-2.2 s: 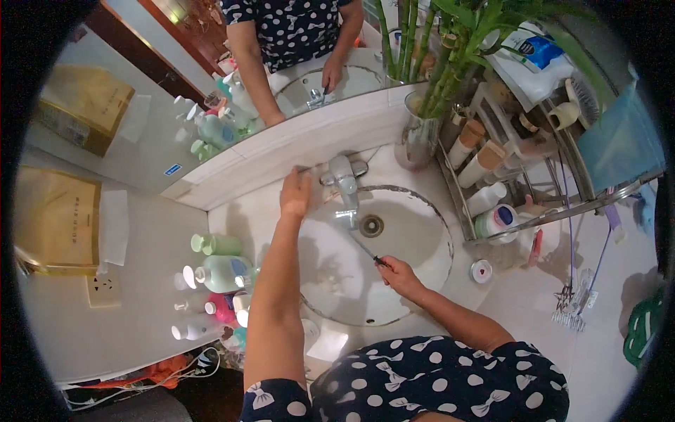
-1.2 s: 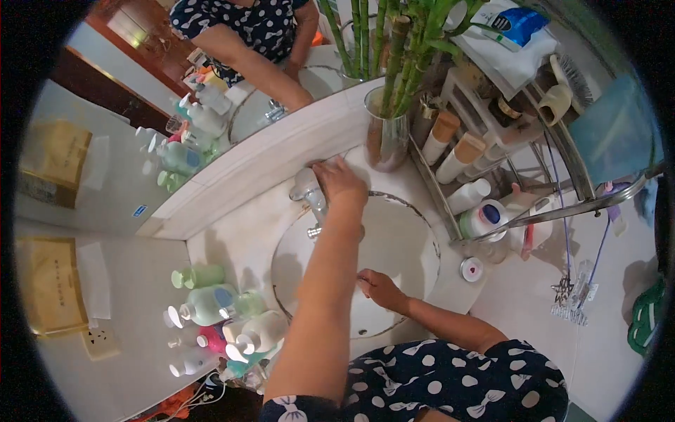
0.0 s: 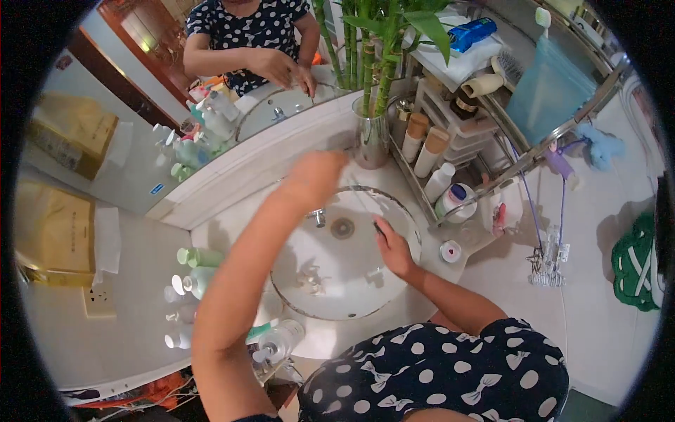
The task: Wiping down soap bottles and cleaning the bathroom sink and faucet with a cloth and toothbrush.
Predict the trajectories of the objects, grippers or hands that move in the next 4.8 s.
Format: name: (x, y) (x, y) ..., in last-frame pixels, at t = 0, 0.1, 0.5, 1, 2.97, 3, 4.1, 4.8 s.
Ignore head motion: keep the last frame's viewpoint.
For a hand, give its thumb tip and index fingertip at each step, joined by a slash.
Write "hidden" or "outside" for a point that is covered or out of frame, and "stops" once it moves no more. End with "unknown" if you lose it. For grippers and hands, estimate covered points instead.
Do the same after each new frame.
long black cleaning brush: (376, 224) (364, 200) (333, 234) (300, 211) hidden hidden (323, 228) (329, 194)
left hand: (335, 178)/(338, 172) (294, 182)/(310, 167) (232, 237)/(237, 223) (205, 244)/(212, 231) (204, 239)/(212, 227) (205, 238)/(214, 226) (210, 238)/(220, 227) (224, 236)/(233, 224)
right hand: (376, 234)/(375, 219) (368, 216)/(367, 197) (341, 252)/(339, 236) (308, 234)/(303, 219) (317, 160)/(314, 157) (318, 157)/(316, 155) (327, 248)/(324, 230) (347, 203)/(332, 195)

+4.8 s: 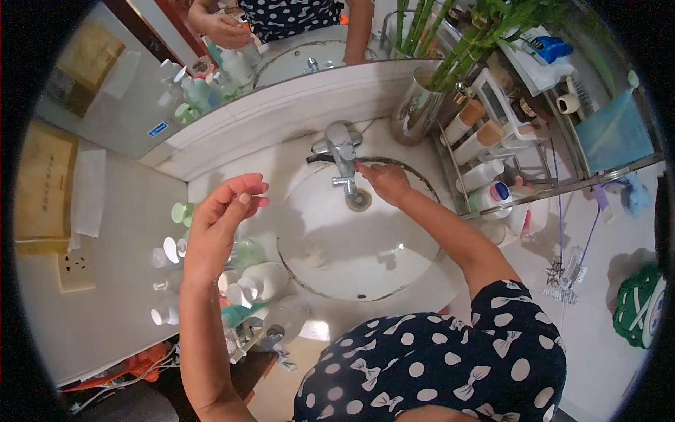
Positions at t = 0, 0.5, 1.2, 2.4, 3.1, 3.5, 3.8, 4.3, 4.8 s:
long black cleaning brush: (355, 161) (355, 158) (379, 162) (374, 159) (383, 161) (381, 162) (397, 160) (393, 164) (332, 189)
left hand: (246, 194)/(258, 180) (249, 205)/(261, 189) (263, 208)/(274, 196) (280, 202)/(289, 192) (295, 204)/(303, 194) (302, 199)/(310, 190) (298, 202)/(307, 191) (300, 197)/(310, 186) (267, 211)/(278, 198)
right hand: (374, 175)/(358, 163) (372, 171)/(361, 161) (392, 173)/(384, 163) (387, 168)/(382, 158) (394, 169)/(395, 166) (392, 170)/(393, 167) (409, 171)/(405, 162) (407, 178)/(400, 165) (342, 210)/(345, 205)

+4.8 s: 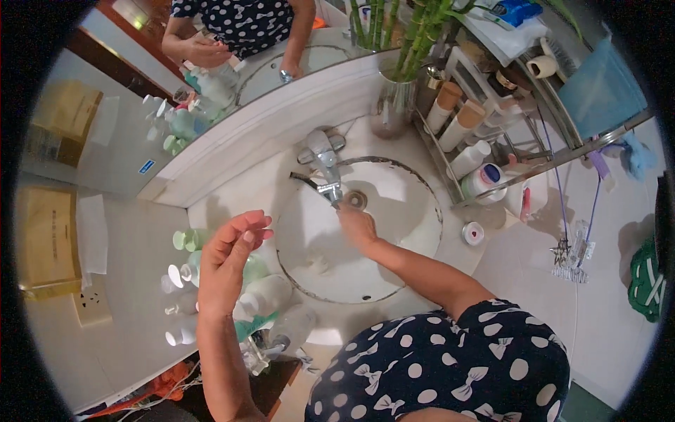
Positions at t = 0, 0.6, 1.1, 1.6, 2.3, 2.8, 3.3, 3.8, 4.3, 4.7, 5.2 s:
long black cleaning brush: (325, 194) (305, 199) (299, 186) (295, 187) (298, 191) (310, 197) (365, 183) (347, 198) (377, 174) (351, 139) (327, 126)
left hand: (248, 231)/(259, 216) (233, 248)/(243, 230) (238, 241)/(248, 223) unknown
right hand: (338, 214)/(340, 209) (296, 212)/(294, 219) (291, 199)/(288, 207) (287, 198)/(284, 204) (297, 198)/(292, 203) (304, 209)/(301, 215) (364, 198)/(364, 201) (352, 208)/(350, 210) (381, 184)/(385, 190) (361, 142)/(365, 144) (336, 118)/(339, 114)

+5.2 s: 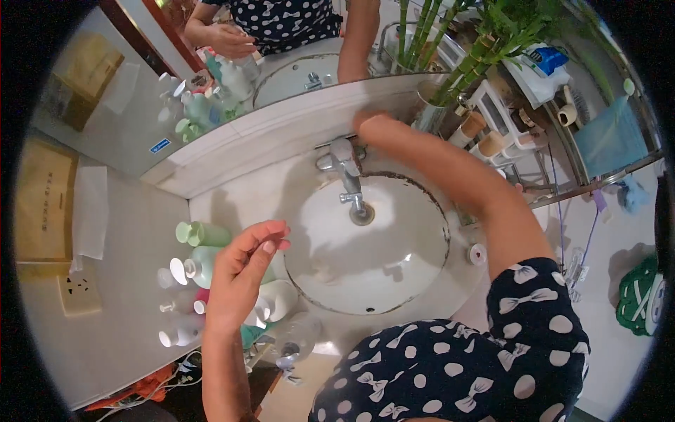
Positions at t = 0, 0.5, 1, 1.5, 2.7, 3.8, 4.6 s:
long black cleaning brush: (349, 136) (361, 133) (361, 129) (345, 136) (286, 157) (318, 147) (294, 158)
left hand: (273, 243)/(283, 226) (278, 241)/(288, 226) (277, 240)/(286, 224) (281, 237)/(291, 220) (292, 243)/(299, 227) (301, 254)/(310, 242) (319, 255)/(329, 242)
right hand: (359, 130)/(361, 126) (370, 133)/(368, 126) (349, 134)/(352, 128) (349, 128)/(350, 122) (305, 151)/(301, 146) (327, 136)/(326, 130) (313, 149)/(310, 142)

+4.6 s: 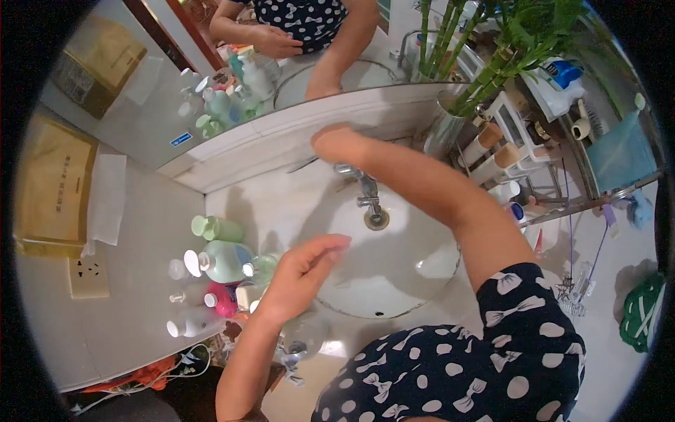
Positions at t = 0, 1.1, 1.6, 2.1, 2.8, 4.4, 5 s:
long black cleaning brush: (313, 159) (316, 159) (339, 147) (358, 141) (395, 170) (399, 166) (399, 166)
left hand: (334, 256)/(345, 243) (335, 257)/(343, 244) (339, 256)/(349, 244) (348, 255)/(358, 245) (441, 124)/(438, 106) (378, 187)/(378, 156) (378, 199)/(376, 180)
right hand: (332, 152)/(329, 145) (332, 148)/(335, 146) (355, 137)/(355, 133) (375, 134)/(374, 129) (403, 181)/(401, 183) (424, 121)/(467, 107) (422, 118)/(451, 100)

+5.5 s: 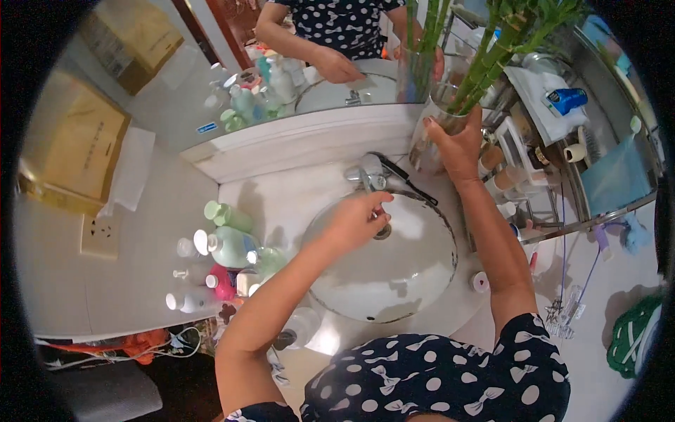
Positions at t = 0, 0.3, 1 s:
glass vase with lucky bamboo: (437, 132) (367, 118) (236, 190)
left hand: (384, 218)/(388, 200) (369, 259)/(377, 238) (305, 312)/(309, 287)
right hand: (429, 118)/(454, 100) (353, 116)/(384, 66) (220, 202)/(231, 162)

